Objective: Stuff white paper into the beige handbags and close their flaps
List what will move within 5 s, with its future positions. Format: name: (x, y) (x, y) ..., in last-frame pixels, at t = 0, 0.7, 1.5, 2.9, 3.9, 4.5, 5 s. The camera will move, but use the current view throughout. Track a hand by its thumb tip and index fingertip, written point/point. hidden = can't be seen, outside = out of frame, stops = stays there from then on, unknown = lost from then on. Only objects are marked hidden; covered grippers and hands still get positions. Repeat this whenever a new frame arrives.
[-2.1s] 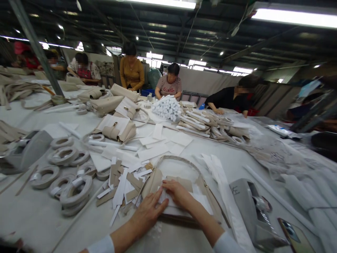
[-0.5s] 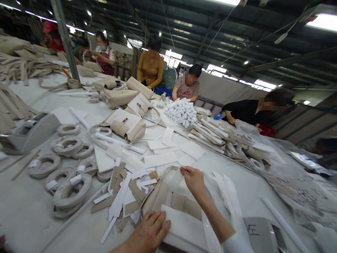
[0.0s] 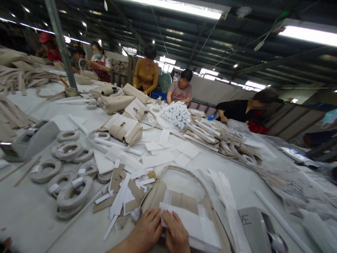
translucent white wrapping sheet: (167, 200) (167, 202) (163, 229) outside outside (156, 243) (168, 212)
left hand: (162, 226)/(166, 219) (156, 225)/(166, 217) (155, 231)/(165, 218) (162, 234)/(168, 219) (161, 231)/(169, 223) (160, 229)/(167, 224) (161, 217)/(164, 211)
right hand: (171, 225)/(161, 212) (172, 231)/(161, 220) (165, 222)/(164, 208) (167, 247)/(162, 225) outside (171, 232)/(161, 229) (170, 211)/(166, 213)

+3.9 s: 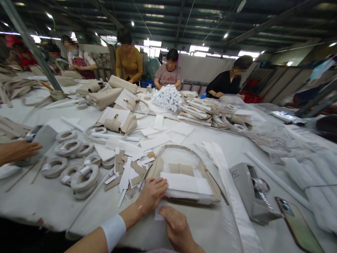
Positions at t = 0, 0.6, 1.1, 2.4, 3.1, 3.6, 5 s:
translucent white wrapping sheet: (160, 212) (161, 201) (168, 180) (167, 173) stops
left hand: (164, 193)/(170, 186) (163, 191)/(168, 187) (163, 183)/(165, 178) (162, 179)/(164, 181) (161, 178)/(164, 181) (160, 179)/(164, 182) (173, 196)/(169, 176)
right hand: (170, 217)/(158, 214) (172, 190)/(163, 190) (170, 178)/(167, 180) (167, 172)/(166, 166) (166, 173)/(163, 170) (167, 173)/(162, 174) (167, 171)/(166, 173)

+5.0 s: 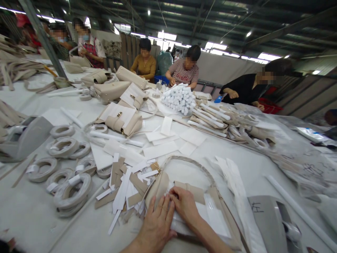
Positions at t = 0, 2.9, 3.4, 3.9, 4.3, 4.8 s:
left hand: (177, 231)/(174, 202) (160, 219)/(168, 207) (160, 218)/(168, 208) (170, 227)/(173, 204) (173, 218)/(173, 203) (173, 214)/(172, 202)
right hand: (172, 194)/(170, 196) outside outside outside (181, 201)/(184, 205) (172, 194)/(175, 198)

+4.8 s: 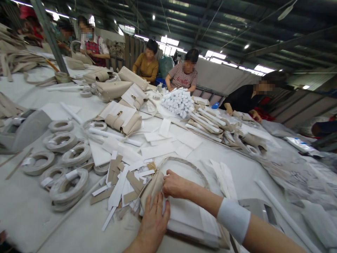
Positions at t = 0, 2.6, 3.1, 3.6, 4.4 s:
coiled beige strap: (69, 187) (69, 187) (74, 178) (163, 194) (182, 185)

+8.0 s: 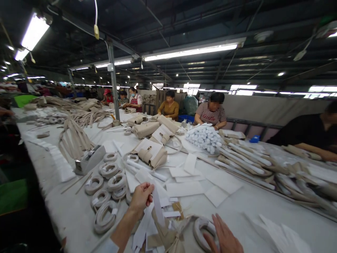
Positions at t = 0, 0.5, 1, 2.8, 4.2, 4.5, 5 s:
coiled beige strap: (205, 233) (205, 233) (205, 233) (208, 242) (210, 245) (208, 246) (209, 243)
narrow white paper strip: (157, 205) (175, 239) (169, 240) (215, 245) (212, 226) stops
left hand: (155, 183)/(152, 189) (180, 226)/(179, 219) (173, 227)/(173, 224) (206, 229)/(209, 226) (211, 219)/(206, 214) (213, 221)/(208, 217) (211, 218)/(208, 217)
right hand: (207, 231)/(209, 217) (174, 246)/(169, 246) (171, 239)/outside outside/(217, 252) (223, 240)/(214, 235) (220, 235)/(217, 235) (219, 227)/(217, 232)

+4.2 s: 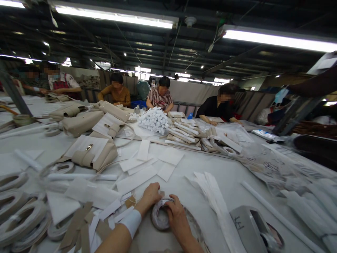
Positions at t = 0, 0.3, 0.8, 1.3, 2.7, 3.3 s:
right hand: (170, 206)/(163, 205) (168, 203)/(166, 204) (167, 197)/(167, 201) (166, 199)/(165, 197) (164, 201)/(159, 194) (163, 201)/(160, 198)

